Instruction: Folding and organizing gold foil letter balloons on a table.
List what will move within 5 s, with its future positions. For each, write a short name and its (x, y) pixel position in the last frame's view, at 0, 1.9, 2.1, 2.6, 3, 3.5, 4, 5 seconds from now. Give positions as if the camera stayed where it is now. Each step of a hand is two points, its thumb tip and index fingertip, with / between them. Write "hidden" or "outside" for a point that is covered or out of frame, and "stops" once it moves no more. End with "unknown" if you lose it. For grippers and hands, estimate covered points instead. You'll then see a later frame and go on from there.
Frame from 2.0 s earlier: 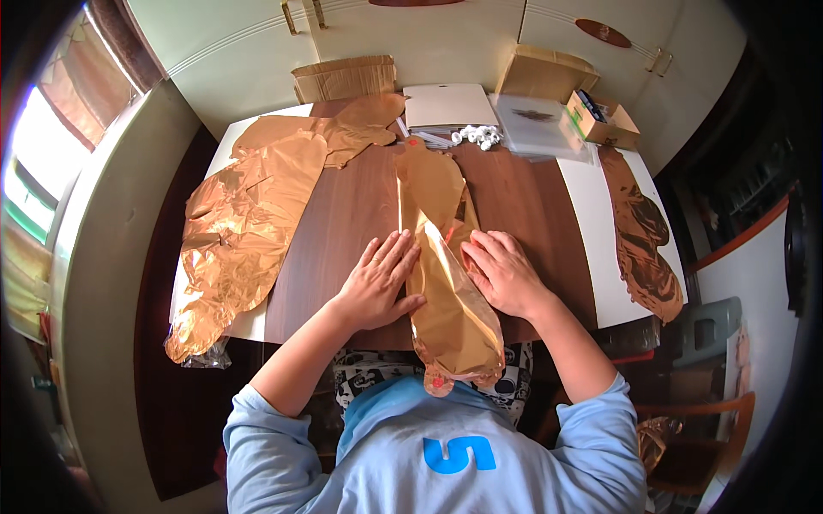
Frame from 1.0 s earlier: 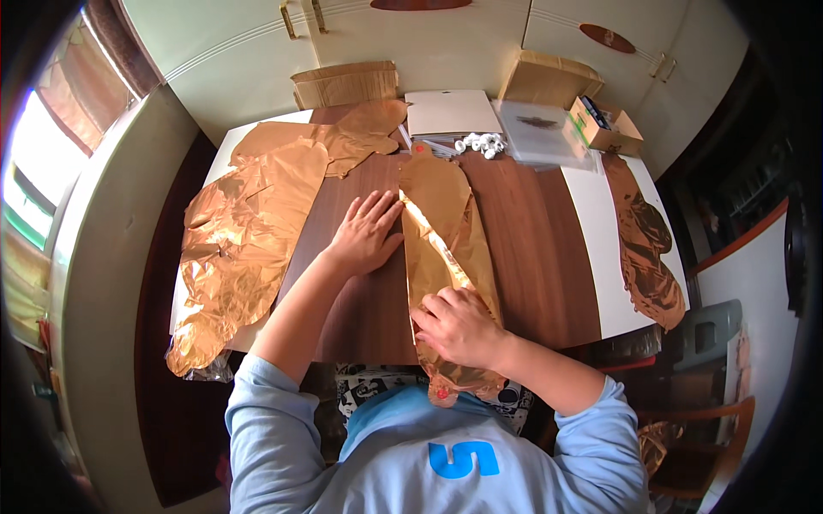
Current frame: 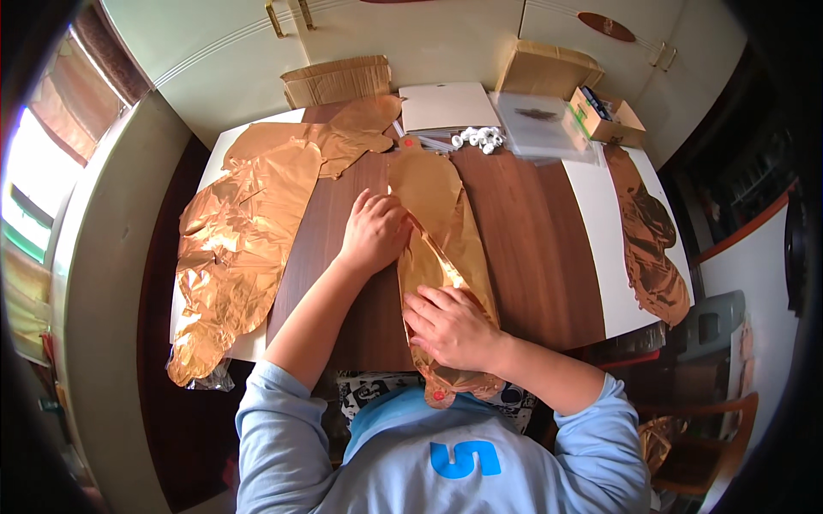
folded gold foil letter balloon: (442, 267) (432, 270) (436, 264) (432, 264) (430, 264) (426, 262) (426, 263) (445, 285)
left hand: (406, 222)/(402, 204) (394, 226)/(387, 199) (392, 227)/(385, 198) (384, 231)/(375, 193) (382, 234)/(387, 215) (367, 211)/(363, 195) (378, 227)/(374, 209) (425, 276)/(399, 228)
right hand: (415, 341)/(406, 312) (453, 272)/(449, 237) (404, 314)/(399, 284) (399, 315)/(391, 285) (399, 316)/(389, 284) (397, 318)/(386, 287) (396, 319)/(385, 288) (478, 282)/(473, 253)

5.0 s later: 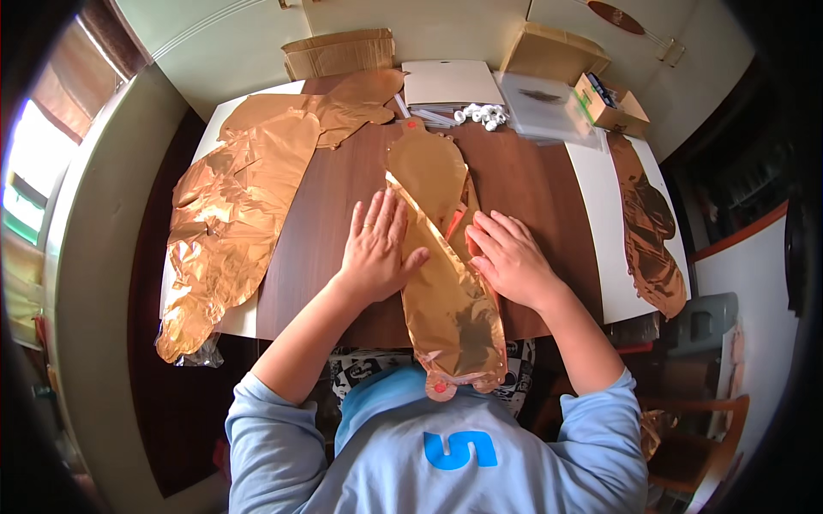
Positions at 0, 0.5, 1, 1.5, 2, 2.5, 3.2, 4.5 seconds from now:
left hand: (422, 251)/(397, 200) (429, 259)/(403, 205) (436, 258)/(408, 204) (436, 258)/(409, 203) (434, 245)/(405, 192) (423, 211)/(395, 167) (439, 262)/(415, 205) (482, 238)/(475, 189)
right hand: (476, 259)/(472, 229) (475, 260)/(471, 230) (471, 261)/(469, 234) (422, 313)/(419, 298) (418, 335)/(412, 301) (412, 340)/(409, 300) (471, 252)/(475, 213) (464, 268)/(470, 221)

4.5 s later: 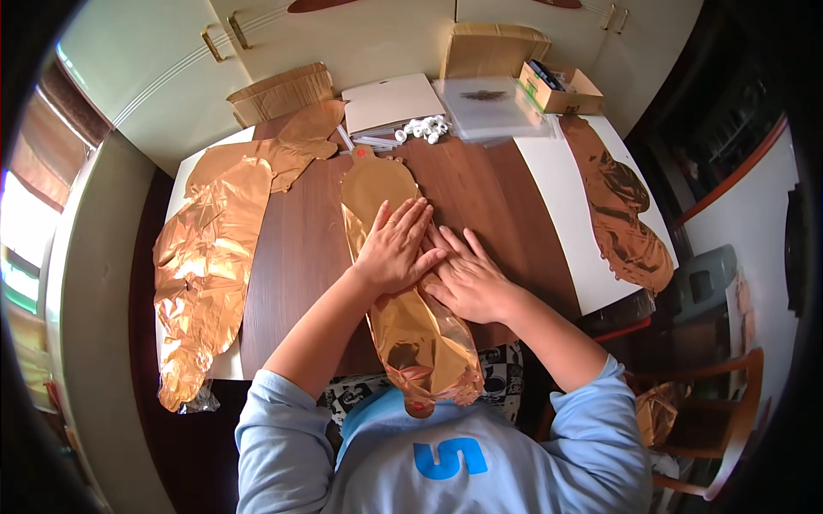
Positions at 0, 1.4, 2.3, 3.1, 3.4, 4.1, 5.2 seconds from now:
folded gold foil letter balloon: (404, 293) (410, 294) (410, 277) (406, 256) stops
right hand: (427, 285)/(426, 238) (479, 358)/(468, 339) (451, 310)/(444, 273) (423, 160)/(423, 150) (389, 120)/(387, 99) (394, 115)/(398, 113) (435, 112)/(449, 113)

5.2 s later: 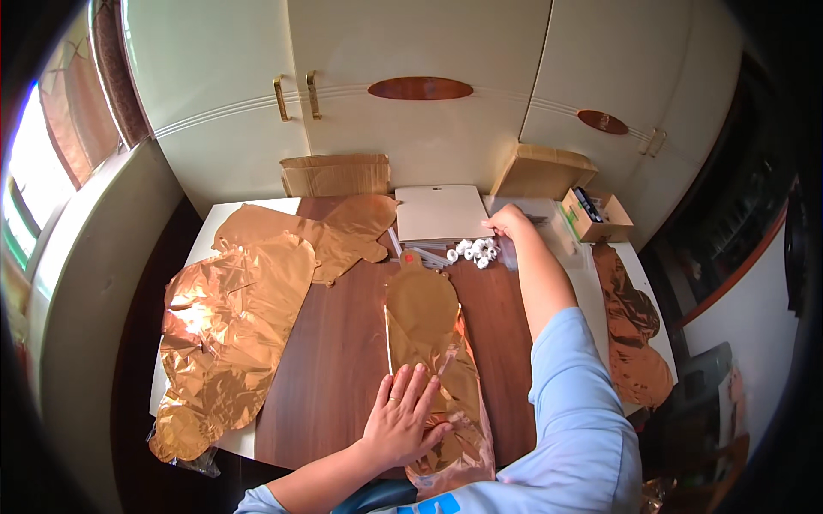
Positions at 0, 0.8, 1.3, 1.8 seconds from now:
FALL printed packaging card: (442, 212) (482, 246) (433, 386) (441, 391)
left hand: (449, 426)/(433, 378) (427, 409)/(410, 366) (409, 443)/(412, 410) (387, 434)/(411, 416)
right hand: (478, 225)/(491, 228) (514, 274)/(506, 257) (479, 454)/(468, 411) (472, 467)/(468, 460)

